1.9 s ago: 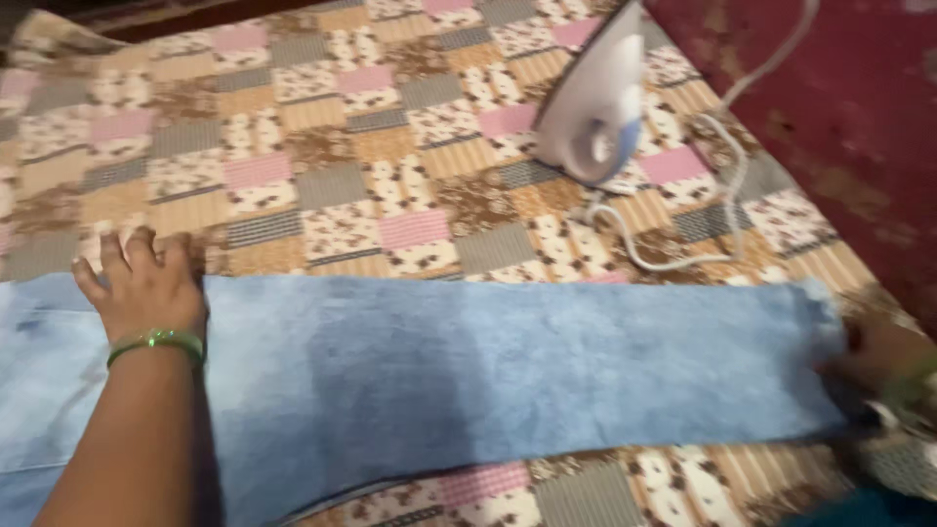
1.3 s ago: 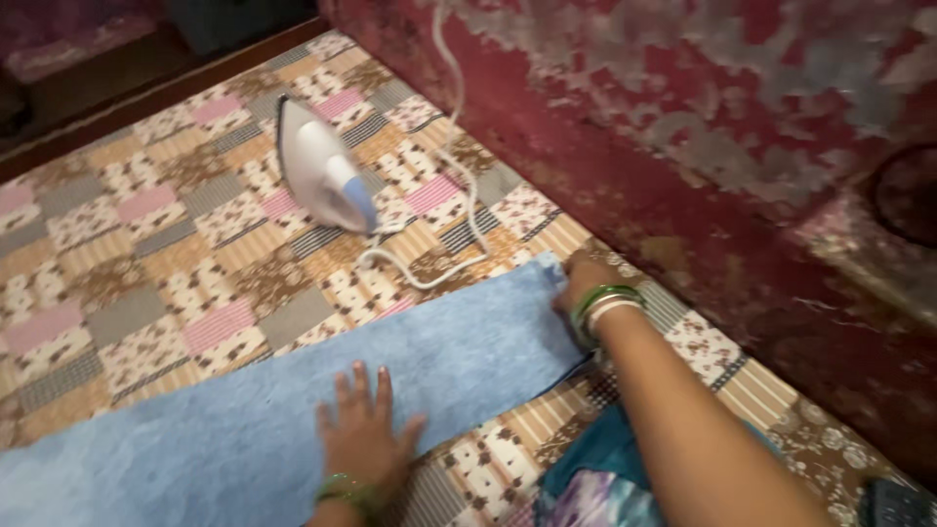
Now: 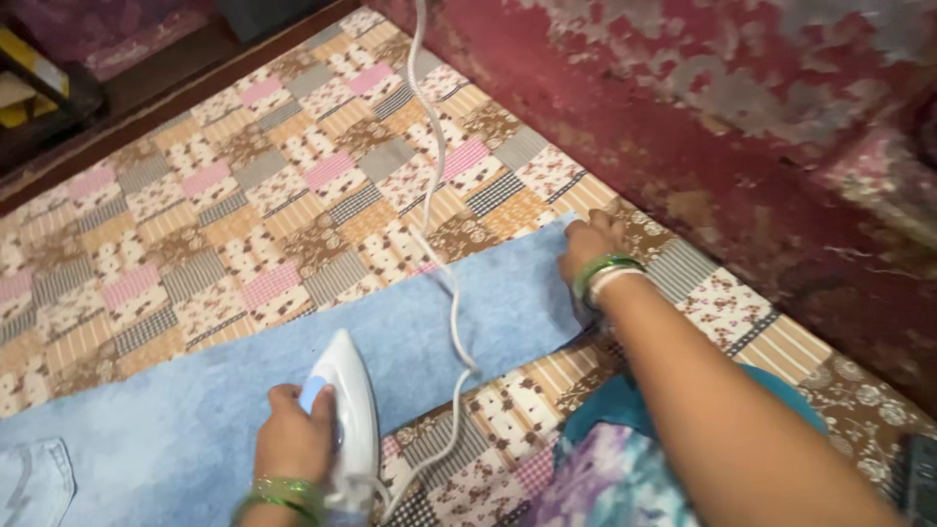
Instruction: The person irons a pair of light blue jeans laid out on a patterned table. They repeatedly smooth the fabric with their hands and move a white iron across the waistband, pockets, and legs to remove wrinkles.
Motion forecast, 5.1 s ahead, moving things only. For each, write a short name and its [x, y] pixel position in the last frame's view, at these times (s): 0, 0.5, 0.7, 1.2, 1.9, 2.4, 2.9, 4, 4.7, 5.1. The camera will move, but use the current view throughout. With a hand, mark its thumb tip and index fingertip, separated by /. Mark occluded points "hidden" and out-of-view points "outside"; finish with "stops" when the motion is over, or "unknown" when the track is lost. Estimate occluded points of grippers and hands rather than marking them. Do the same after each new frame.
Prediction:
white and blue corded iron: [346, 417] [331, 339] [325, 326] [398, 429] [382, 310] [452, 391] [421, 281] [359, 314] [262, 423] [250, 363]
left hand: [326, 386]/[292, 388] [302, 303]/[284, 296] [293, 278]/[275, 274] [376, 390]/[353, 372] [352, 262]/[332, 256] [434, 355]/[412, 335] [398, 235]/[377, 228] [336, 270]/[317, 262] [233, 385]/[208, 374] [217, 321]/[197, 315]
right hand: [567, 257]/[568, 234] [509, 323]/[500, 266] [508, 330]/[499, 264] [526, 308]/[524, 257] [519, 303]/[521, 268] [531, 268]/[552, 235] [515, 278]/[530, 250] [504, 287]/[523, 263] [512, 300]/[527, 260] [506, 315]/[529, 262]

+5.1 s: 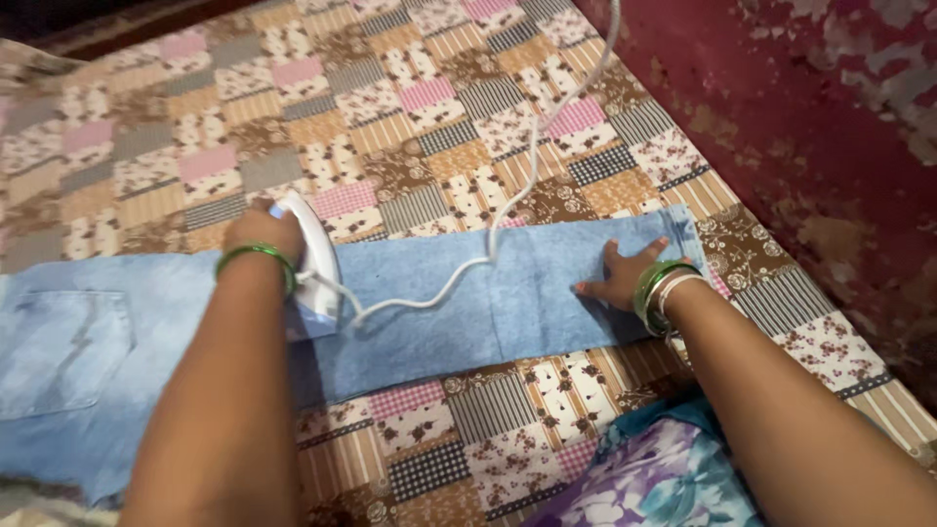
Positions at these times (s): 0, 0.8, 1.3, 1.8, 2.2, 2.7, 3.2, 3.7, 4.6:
white and blue corded iron: [309, 263] [239, 394] [231, 265] [261, 347] [274, 391] [280, 270] [356, 387] [370, 273] [444, 354]
left hand: [289, 212]/[269, 201] [220, 349]/[199, 329] [200, 214]/[182, 204] [242, 300]/[219, 285] [257, 348]/[236, 325] [257, 218]/[235, 207] [354, 347]/[326, 311] [363, 234]/[334, 212] [444, 322]/[419, 288]
right hand: [577, 289]/[613, 240] [593, 317]/[604, 234] [580, 326]/[603, 229] [577, 321]/[601, 227] [590, 328]/[601, 236] [580, 335]/[593, 241] [588, 334]/[591, 251] [578, 331]/[576, 246] [587, 328]/[595, 249]

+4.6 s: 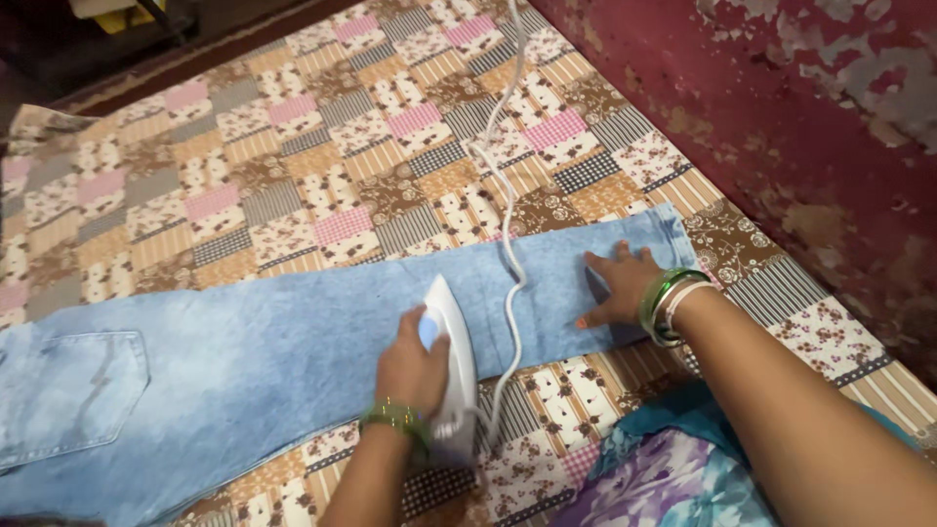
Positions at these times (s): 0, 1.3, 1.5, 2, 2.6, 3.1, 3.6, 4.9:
white and blue corded iron: [447, 366] [498, 327] [493, 258] [513, 328] [386, 299] [361, 302] [502, 361] [590, 265]
left hand: [444, 335]/[419, 306] [490, 295]/[464, 268] [484, 228]/[459, 208] [512, 293]/[485, 264] [375, 268]/[349, 245] [348, 265]/[322, 246] [501, 339]/[475, 307] [589, 226]/[559, 203]
right hand: [584, 330]/[586, 255] [562, 295]/[589, 247] [578, 263]/[608, 222] [642, 200]/[657, 186] [549, 288]/[540, 273] [589, 246]/[586, 233] [701, 205]/[705, 209] [737, 150]/[737, 144]

